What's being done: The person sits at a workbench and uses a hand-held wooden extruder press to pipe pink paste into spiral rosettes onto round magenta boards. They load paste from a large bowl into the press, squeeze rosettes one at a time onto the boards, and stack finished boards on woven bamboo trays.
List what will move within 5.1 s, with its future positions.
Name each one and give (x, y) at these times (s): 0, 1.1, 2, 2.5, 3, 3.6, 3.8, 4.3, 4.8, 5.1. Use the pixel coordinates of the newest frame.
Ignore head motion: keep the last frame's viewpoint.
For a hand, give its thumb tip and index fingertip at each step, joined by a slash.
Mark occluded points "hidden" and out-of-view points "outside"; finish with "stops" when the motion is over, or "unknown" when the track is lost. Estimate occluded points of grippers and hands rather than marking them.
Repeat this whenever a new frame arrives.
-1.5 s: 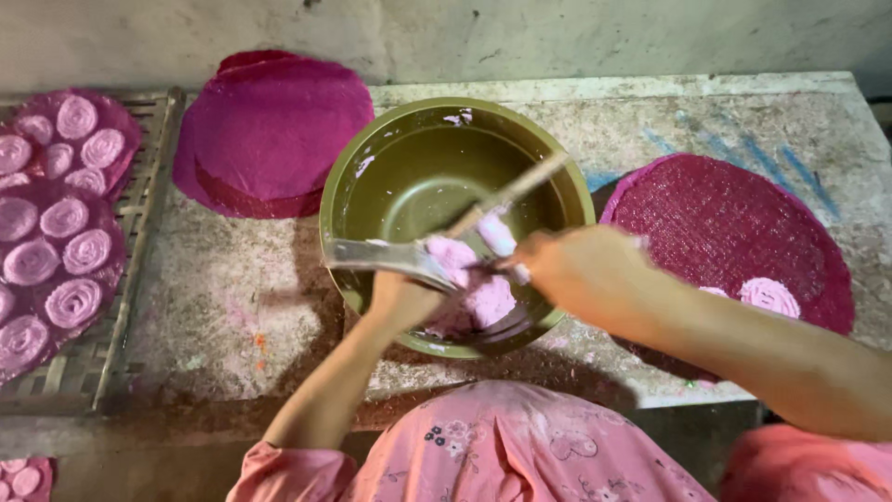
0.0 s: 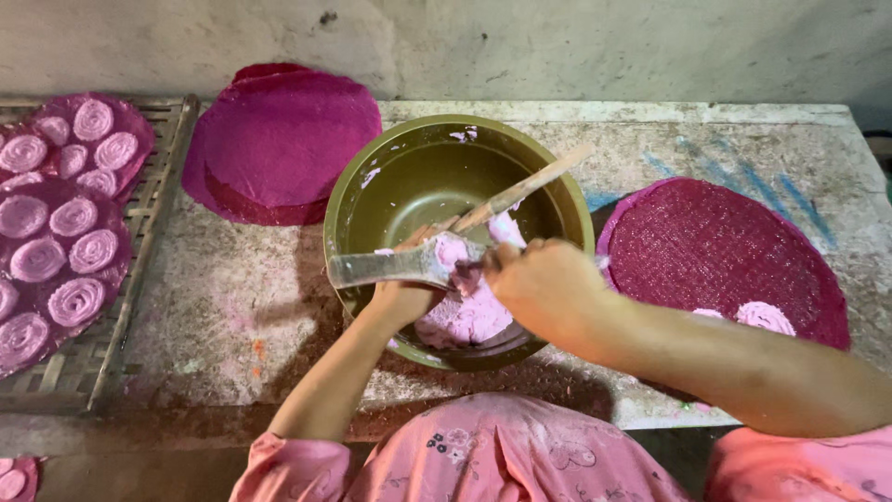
wooden press half with brass barrel: (418, 265) (417, 249) (434, 310) (404, 300) (505, 266) (817, 292) (838, 294) (730, 316) (718, 316) (682, 304)
wooden press half with white plunger: (502, 204) (471, 181) (557, 296) (474, 296) (562, 297) outside outside (791, 291) (767, 290) (720, 281)
metal spatula: (481, 262) (492, 253) hidden hidden hidden (475, 308) stops
round magenta mesh board: (722, 272) (722, 272) (722, 272) (722, 272) (722, 272) (694, 281) (676, 282) (693, 276) stops
left hand: (455, 263)/(458, 237) (411, 212)/(400, 170) (469, 341)/(472, 295) (467, 338)/(473, 300) (466, 350)/(461, 320) (591, 296)/(575, 278) (585, 305)/(575, 285) (679, 272)/(676, 221) (656, 240)/(677, 220) (608, 225)/(628, 223)
right hand: (525, 275)/(511, 261) (529, 272)/(509, 254) (572, 315)/(556, 248) (521, 360)/(500, 275) (574, 392)/(543, 315) (840, 410)/(773, 325) (889, 405)/(797, 326) (853, 348)/(748, 353) (822, 323)/(766, 354) (775, 316)/(747, 355)

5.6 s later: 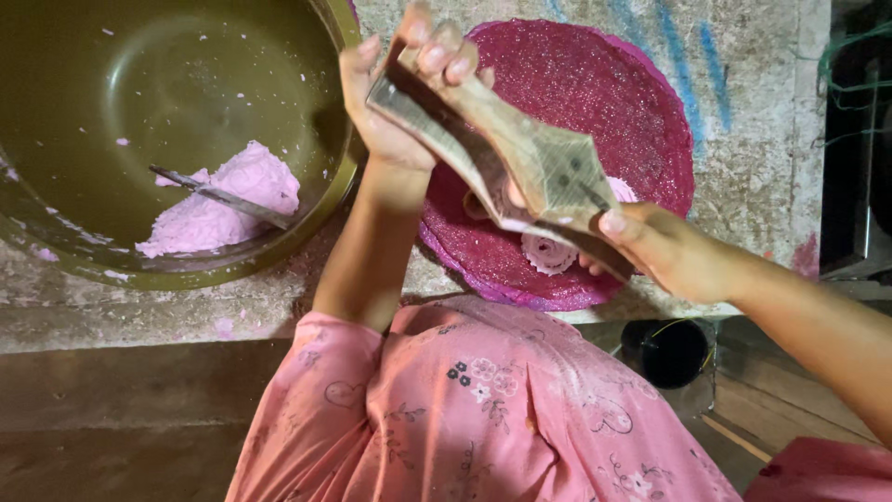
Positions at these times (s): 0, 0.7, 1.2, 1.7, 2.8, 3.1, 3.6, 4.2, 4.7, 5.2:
wooden press half with brass barrel: (495, 195) (532, 207) (497, 214) (489, 160) (572, 167) (589, 144) (630, 162) (645, 174) (655, 178) (664, 179)
wooden press half with white plunger: (555, 165) (588, 174) (551, 186) (543, 136) (628, 154) (637, 134) (689, 168) (700, 181) (709, 194) (718, 193)
left hand: (376, 46)/(414, 51) (401, 61)/(446, 61) (367, 62)/(412, 69) outside/(421, 10) (519, 188)/(539, 161) (495, 158)/(500, 138) (501, 179)/(505, 142) (487, 165)/(510, 137) (492, 163)/(523, 139) (495, 169)/(526, 143)
right hand: (620, 218)/(594, 262) (650, 218)/(630, 272) (614, 228)/(599, 281) (599, 184)/(582, 228) (678, 218)/(634, 237) (673, 198)/(625, 218) (707, 251)/(629, 217) (705, 261)/(631, 219) (711, 267)/(639, 219) (721, 269)/(660, 207)

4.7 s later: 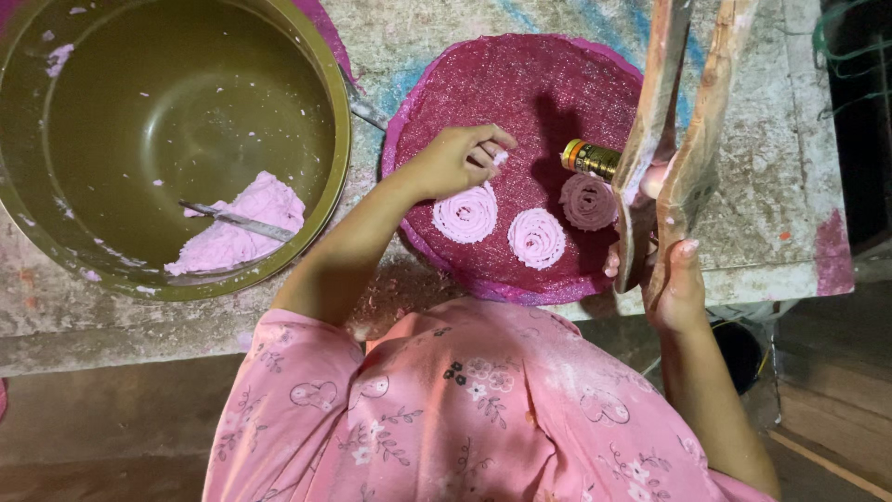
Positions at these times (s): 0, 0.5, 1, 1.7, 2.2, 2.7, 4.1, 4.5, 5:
wooden press half with brass barrel: (634, 165) (641, 165) (646, 162) (680, 167) (664, 154) (673, 171) (463, 175) (454, 156) (459, 140)
wooden press half with white plunger: (690, 174) (696, 171) (701, 170) (732, 182) (723, 168) (726, 187) (508, 157) (507, 141) (513, 125)
round magenta mesh board: (527, 165) (527, 165) (527, 165) (527, 165) (527, 165) (532, 164) (545, 158) stops
left hand: (482, 171)/(509, 145) (485, 176)/(512, 148) (491, 185)/(499, 148) (282, 186)/(257, 167) (473, 188)/(497, 162) (467, 190)/(489, 170) (347, 71)/(390, 87) (332, 46)/(382, 64) (321, 17)/(377, 35)
right hand: (698, 245)/(629, 208) (705, 245)/(647, 193) (706, 242)/(635, 214) (732, 245)/(656, 221) (720, 237)/(652, 204) (720, 252)/(651, 223) (566, 186)/(573, 230) (567, 172)/(582, 221) (571, 158)/(577, 199)

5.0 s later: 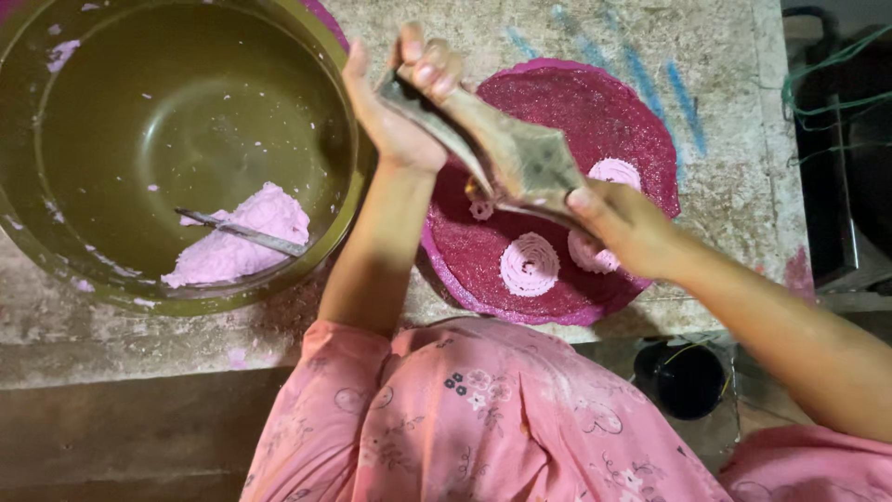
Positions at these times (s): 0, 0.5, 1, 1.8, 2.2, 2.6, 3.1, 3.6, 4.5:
wooden press half with brass barrel: (477, 170) (480, 167) (513, 171) (526, 163) (485, 132) (451, 134) (447, 150) (497, 144) (655, 217)
wooden press half with white plunger: (530, 160) (526, 154) (557, 156) (569, 154) (529, 122) (490, 128) (487, 137) (539, 140) (693, 220)
left hand: (355, 45)/(408, 67) (359, 43)/(408, 64) (407, 55)/(446, 74) (434, 46)/(467, 67) outside/(420, 16) (337, 11)/(386, 18) (419, 179)/(418, 149) (433, 221)/(434, 193) (470, 242)/(467, 212)
right hand: (580, 195)/(580, 232) (575, 188)/(566, 218) (599, 187)/(587, 209) (608, 186)/(598, 209) (569, 153)/(557, 179) (537, 160)/(532, 191) (531, 174)/(515, 190) (578, 194)/(542, 192) (697, 284)/(632, 270)

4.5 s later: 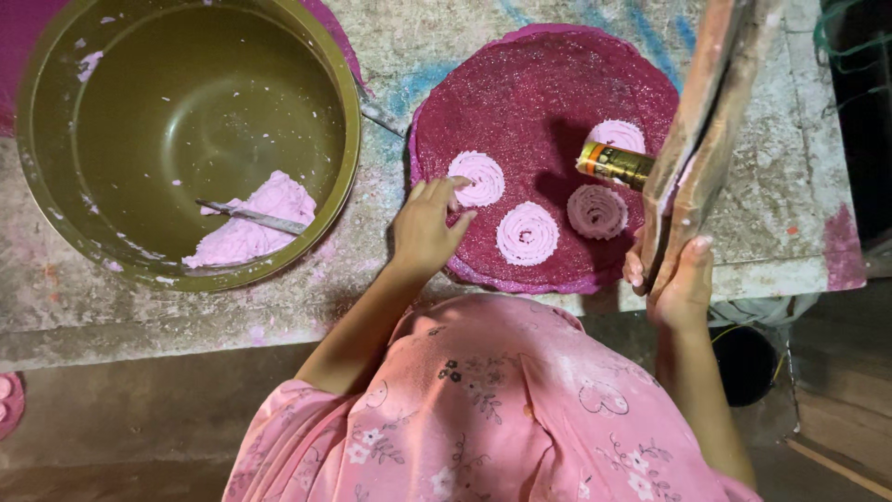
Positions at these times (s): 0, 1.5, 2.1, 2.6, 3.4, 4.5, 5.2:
wooden press half with brass barrel: (663, 174) (183, 181) (212, 176) (193, 167) (109, 211) (136, 189) (140, 154)
wooden press half with white plunger: (704, 174) (317, 283) (252, 88) (203, 67) (82, 119) (129, 95) (165, 57)
metal spatula: (254, 218) (254, 218) (254, 218) (254, 218) (263, 208) (243, 206) (177, 119)
left hand: (473, 215)/(467, 185) (191, 217)/(230, 213) (250, 197)/(247, 170) (234, 175)/(225, 151) (145, 180)/(108, 153) (167, 182)/(137, 137) (194, 154)/(200, 149)
right hand: (710, 241)/(644, 234) (375, 259)/(378, 232) (260, 195)/(249, 124) (253, 154)/(238, 116) (319, 234)/(301, 198) (272, 211)/(255, 192) (246, 156)/(232, 127)

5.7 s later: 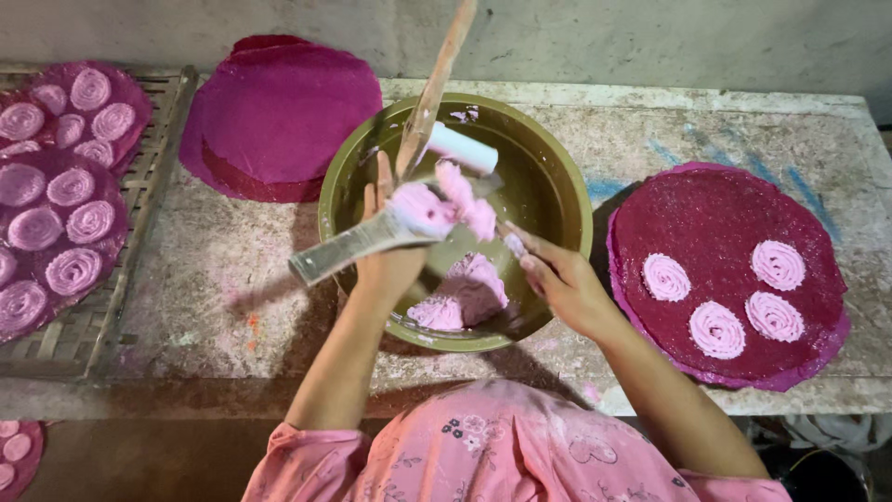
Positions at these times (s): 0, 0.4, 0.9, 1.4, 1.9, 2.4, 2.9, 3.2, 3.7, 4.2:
wooden press half with brass barrel: (397, 223) (389, 241) (402, 248) (419, 256) (426, 257) (394, 226) (394, 215) (342, 196) (482, 300) (670, 292)
wooden press half with white plunger: (421, 132) (435, 150) (473, 198) (524, 207) (505, 207) (428, 137) (410, 125) (358, 113) (703, 274) (830, 306)
metal spatula: (502, 237) (512, 250) (493, 258) (500, 235) (482, 262) (460, 251) (465, 255) (470, 288) hidden hidden
left hand: (433, 216)/(421, 200) (432, 221)/(399, 172) (442, 268)/(441, 246) (436, 227)/(461, 223) (442, 228)/(461, 223) (424, 216)/(413, 185) (413, 188)/(380, 161) (385, 216)/(377, 195) (533, 347)/(534, 300) (713, 337)/(724, 296)
right hand: (518, 266)/(506, 238) (530, 268)/(517, 251) (550, 265)/(528, 249) (521, 238)/(501, 215) (500, 273)/(491, 256) (486, 280)/(473, 243) (488, 281)/(480, 259) (491, 277)/(476, 251) (680, 309)/(714, 240) (861, 381)/(873, 274)

